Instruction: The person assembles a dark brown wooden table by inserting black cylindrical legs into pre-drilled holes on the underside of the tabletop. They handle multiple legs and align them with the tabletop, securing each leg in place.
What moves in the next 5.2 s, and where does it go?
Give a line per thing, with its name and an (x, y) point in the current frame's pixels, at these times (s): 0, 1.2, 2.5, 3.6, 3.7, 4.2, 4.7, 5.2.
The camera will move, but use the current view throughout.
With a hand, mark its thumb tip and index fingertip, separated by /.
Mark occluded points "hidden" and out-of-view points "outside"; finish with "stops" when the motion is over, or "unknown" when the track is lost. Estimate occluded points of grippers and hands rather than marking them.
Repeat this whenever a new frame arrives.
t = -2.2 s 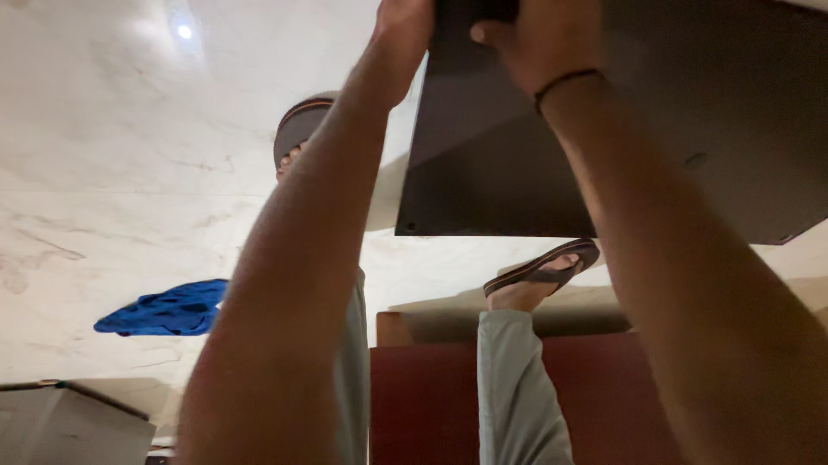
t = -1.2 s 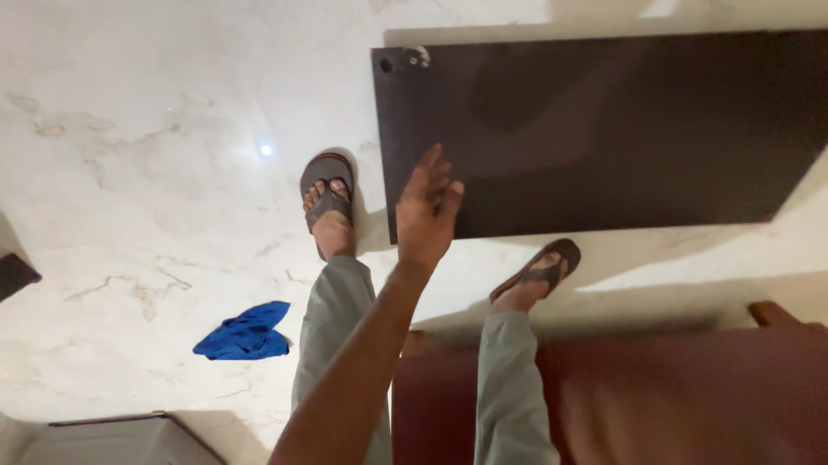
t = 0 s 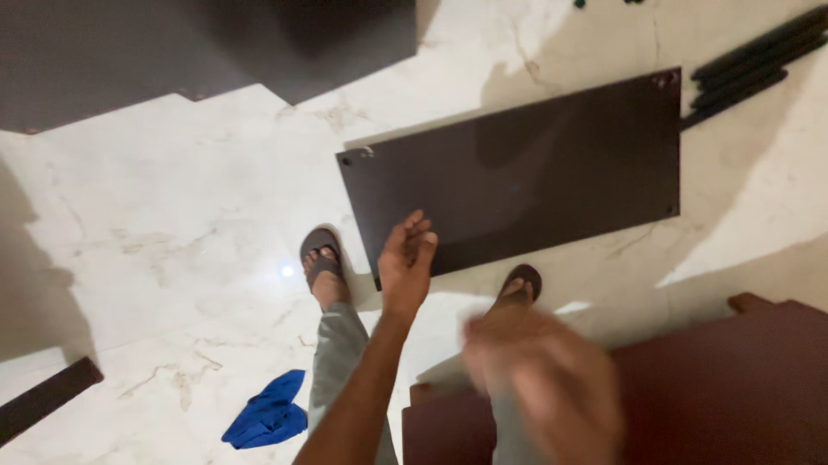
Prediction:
left hand: (430, 236)/(417, 215) outside outside outside outside unknown
right hand: (488, 298)/(480, 256) outside outside outside unknown

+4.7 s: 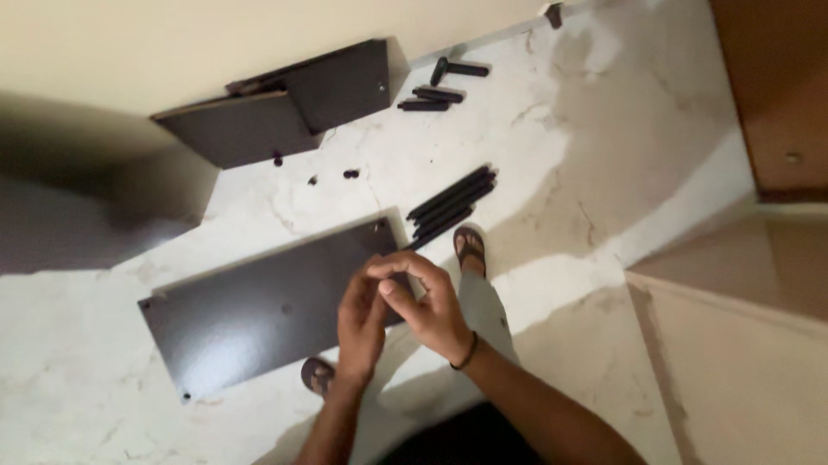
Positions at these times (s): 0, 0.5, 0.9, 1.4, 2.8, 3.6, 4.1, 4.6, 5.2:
black cylindrical table leg: (437, 231) (437, 231) (442, 231) (460, 232) (406, 269) (414, 309) (422, 327) (391, 348) (412, 340)
left hand: (388, 288)/(378, 259) (438, 233)/(430, 230) (416, 254)/(408, 244) (434, 256)/(431, 252) (382, 297)/(375, 295) (397, 344)/(387, 336) (408, 352)/(396, 347) (392, 361)/(383, 357) (417, 353)/(408, 344)
right hand: (384, 292)/(377, 277) (444, 234)/(442, 227) (440, 245)/(438, 243) (439, 248)/(441, 245) (408, 272)/(399, 258) (418, 306)/(412, 306) (429, 321)/(421, 324) (398, 362)/(395, 359) (419, 359)/(419, 358)

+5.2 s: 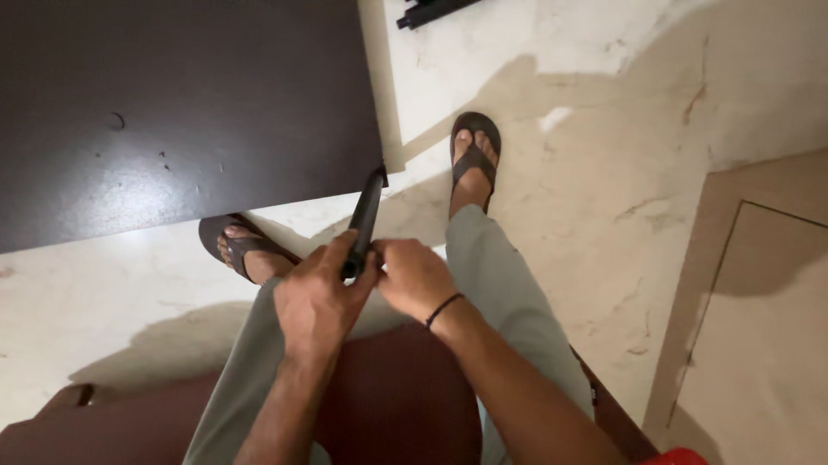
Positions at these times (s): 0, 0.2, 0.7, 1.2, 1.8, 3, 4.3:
black cylindrical table leg: (365, 222) (385, 222) (372, 214) (365, 214) (364, 228) (344, 246) (346, 241)
left hand: (370, 254)/(351, 231) (394, 268)/(386, 234) (398, 247)/(371, 226) (400, 254)/(373, 224) (385, 271)/(363, 223) (385, 281)/(385, 262) (400, 284)/(396, 264)
right hand: (374, 265)/(373, 262) (412, 227)/(408, 216) (397, 223)/(383, 212) (391, 238)/(365, 204) (398, 259)/(374, 221) (395, 255)/(378, 226) (384, 250)/(365, 223)

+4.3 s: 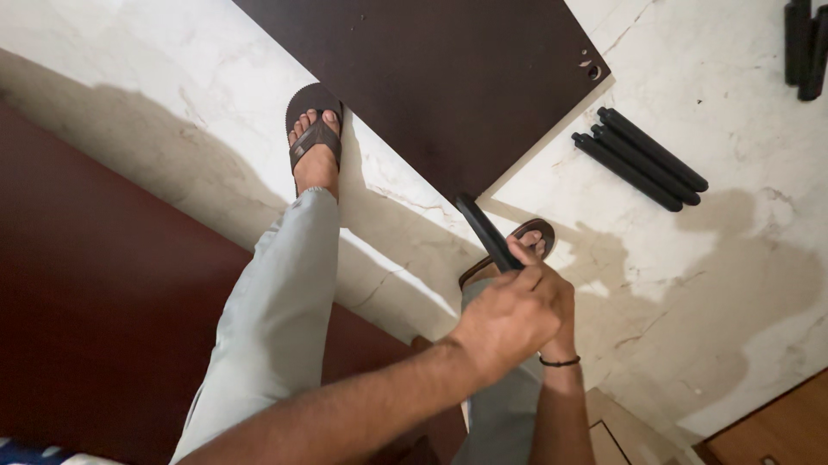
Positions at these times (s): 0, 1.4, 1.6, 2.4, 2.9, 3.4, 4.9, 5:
left hand: (528, 315)/(537, 300) (521, 314)/(534, 291) (526, 311)/(537, 288) (530, 313)/(534, 294) (530, 315)/(532, 299) (526, 311)/(532, 290) (546, 319)/(549, 310) (551, 320)/(555, 315)
right hand: (512, 276)/(515, 245) (502, 268)/(520, 245) (494, 273)/(509, 241) (501, 274)/(508, 243) (509, 272)/(512, 247) (514, 268)/(521, 251) (522, 287)/(544, 273) (509, 291)/(536, 273)

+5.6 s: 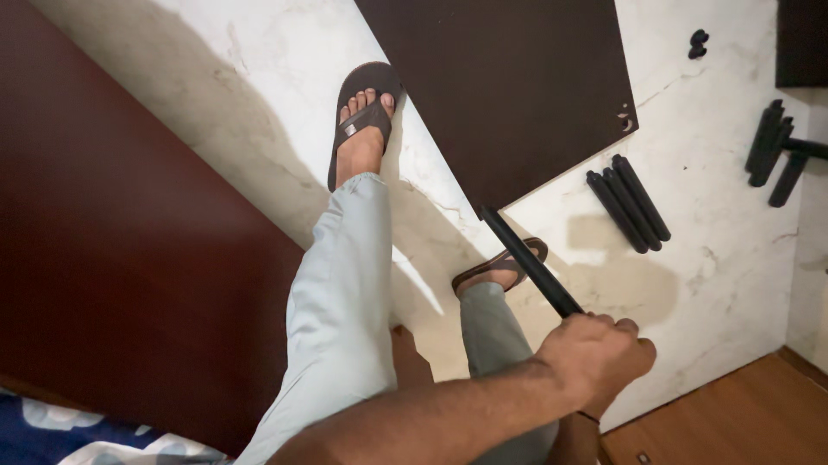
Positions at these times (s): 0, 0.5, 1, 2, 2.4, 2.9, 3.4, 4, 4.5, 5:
black cylindrical table leg: (534, 269) (532, 272) (533, 266) (602, 275) (572, 272) (572, 264) (564, 267) (566, 267) stops
dark brown wooden tabletop: (505, 84) (505, 84) (505, 84) (505, 84) (508, 50) (511, 36) (516, 40) (515, 39) (517, 40) (510, 34)
left hand: (611, 366)/(616, 362) (602, 379)/(618, 364) (604, 361)/(612, 352) (591, 310)/(594, 284) (564, 299)/(575, 295) (558, 309)/(579, 296) (552, 307)/(570, 295) (557, 305)/(570, 279) (561, 303)/(583, 281) (559, 296)/(578, 292)
right hand: (565, 324)/(586, 334) (566, 333)/(583, 342) (573, 333)/(588, 340) (508, 230)/(497, 223) (464, 198)/(461, 197) (458, 196)/(455, 198) (464, 196)/(459, 198) (463, 198)/(459, 198) (466, 198)/(460, 197) (462, 201)/(448, 189)

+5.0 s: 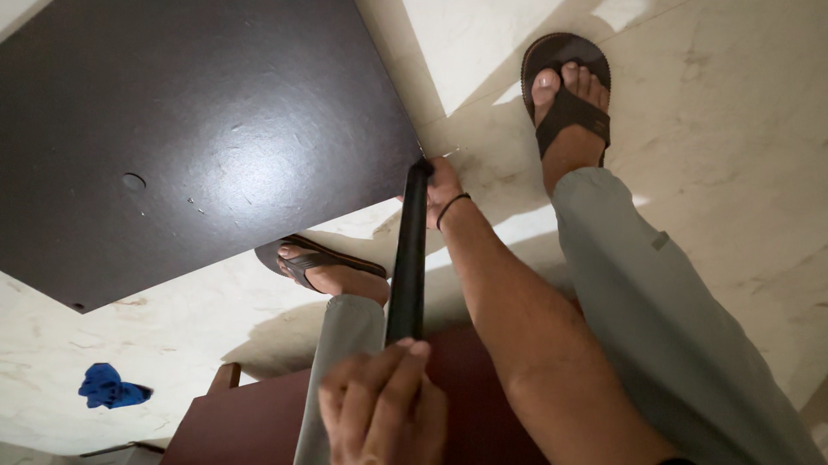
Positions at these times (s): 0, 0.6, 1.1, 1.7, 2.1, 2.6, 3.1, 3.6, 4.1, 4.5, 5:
black cylindrical table leg: (409, 282) (411, 282) (406, 290) (398, 290) (410, 279) (407, 278) (403, 282) (409, 286) (406, 285) (363, 318) (340, 340)
dark brown wooden tabletop: (185, 147) (186, 147) (186, 146) (189, 146) (183, 147) (177, 150) (180, 152) (180, 152) (180, 154) (131, 164) (112, 184)
left hand: (417, 363)/(418, 346) (424, 354)/(413, 344) (442, 359)/(386, 345) (418, 362)/(370, 336) (430, 368)/(432, 357) (429, 385)/(430, 365) (433, 380)/(418, 365) (438, 373)/(388, 348) (430, 377)/(411, 356) (411, 391)/(390, 367) (405, 428)/(391, 387)
right hand: (431, 156)/(409, 173) (432, 152)/(410, 168) (433, 155)/(406, 170) (428, 154)/(408, 171) (426, 152)/(412, 170) (431, 156)/(412, 167) (427, 155)/(413, 168) (429, 153)/(413, 163) (429, 150)/(410, 162) (430, 148)/(417, 165) (433, 148)/(430, 168)

